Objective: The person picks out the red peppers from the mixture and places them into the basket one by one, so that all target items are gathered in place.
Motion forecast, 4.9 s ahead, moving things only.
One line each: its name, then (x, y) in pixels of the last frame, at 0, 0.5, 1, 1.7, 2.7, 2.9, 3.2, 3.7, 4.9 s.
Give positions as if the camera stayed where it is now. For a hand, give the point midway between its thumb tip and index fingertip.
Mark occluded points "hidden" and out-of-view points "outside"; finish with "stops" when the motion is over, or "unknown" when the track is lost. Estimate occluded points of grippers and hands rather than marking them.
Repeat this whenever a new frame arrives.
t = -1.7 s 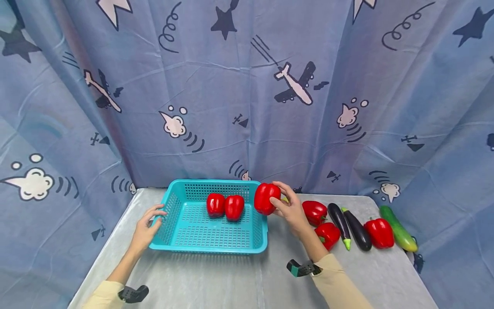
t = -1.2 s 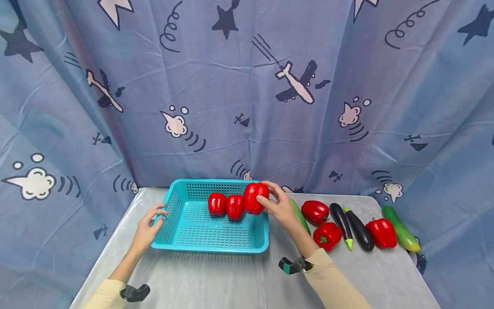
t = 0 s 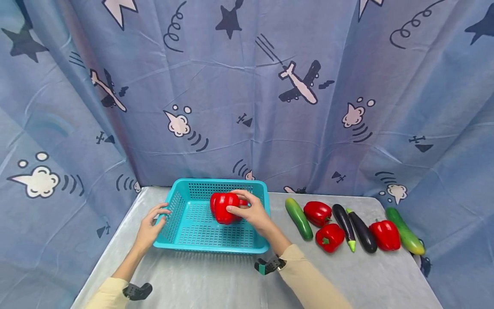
red bell pepper: (227, 209) (212, 214) (203, 219) (195, 227) (190, 228) (189, 228) (190, 229) (188, 230) (183, 232)
right hand: (239, 199) (224, 204) (216, 208) (206, 216) (201, 218) (201, 217) (201, 217) (199, 220) (200, 227)

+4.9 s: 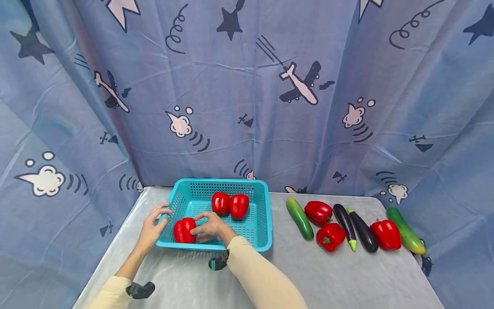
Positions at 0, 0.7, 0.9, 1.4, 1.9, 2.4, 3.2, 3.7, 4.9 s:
right hand: (202, 226) (200, 225) (200, 224) (215, 213) (235, 209) (266, 207) (311, 215) (328, 215) (348, 224)

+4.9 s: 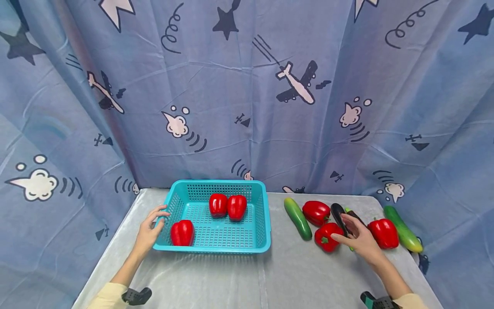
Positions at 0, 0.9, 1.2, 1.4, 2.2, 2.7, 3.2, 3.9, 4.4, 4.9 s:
red bell pepper: (328, 237) (329, 236) (329, 236) (328, 236) (327, 235) (326, 232) (322, 228) (308, 227) (299, 225) (289, 222)
right hand: (346, 223) (339, 228) (339, 228) (338, 229) (339, 227) (337, 222) (333, 221) (320, 221) (311, 221) (299, 218)

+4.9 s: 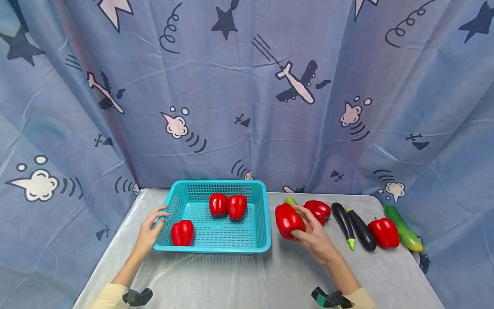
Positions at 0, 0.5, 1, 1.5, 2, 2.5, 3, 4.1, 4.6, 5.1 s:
red bell pepper: (289, 221) (278, 220) (270, 216) (258, 213) (247, 212) (233, 213) (222, 218) (210, 217) (205, 223) (204, 229)
right hand: (300, 218) (289, 217) (279, 213) (267, 209) (255, 208) (248, 208) (237, 208) (220, 209) (215, 213) (213, 218)

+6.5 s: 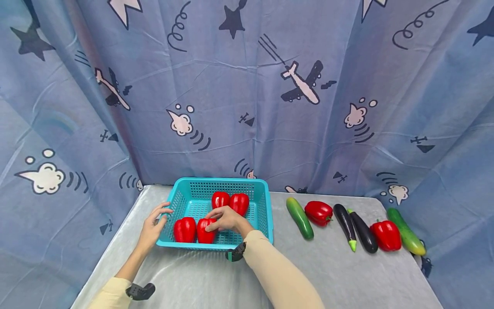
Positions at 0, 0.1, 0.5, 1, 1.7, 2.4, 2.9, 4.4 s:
right hand: (215, 222) (215, 222) (215, 222) (220, 218) (234, 207) (275, 205) (312, 199) (331, 205)

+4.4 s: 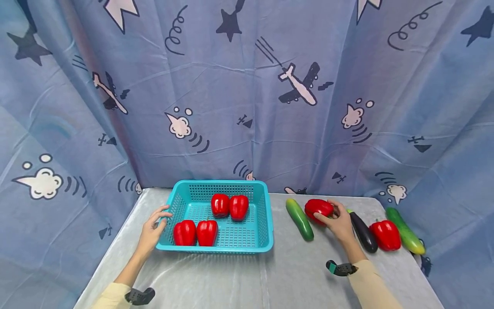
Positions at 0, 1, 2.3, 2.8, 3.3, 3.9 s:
red bell pepper: (319, 211) (300, 208) (263, 206) (249, 211) (238, 214) (230, 224)
right hand: (331, 206) (315, 200) (273, 194) (256, 204) (245, 206) (238, 215)

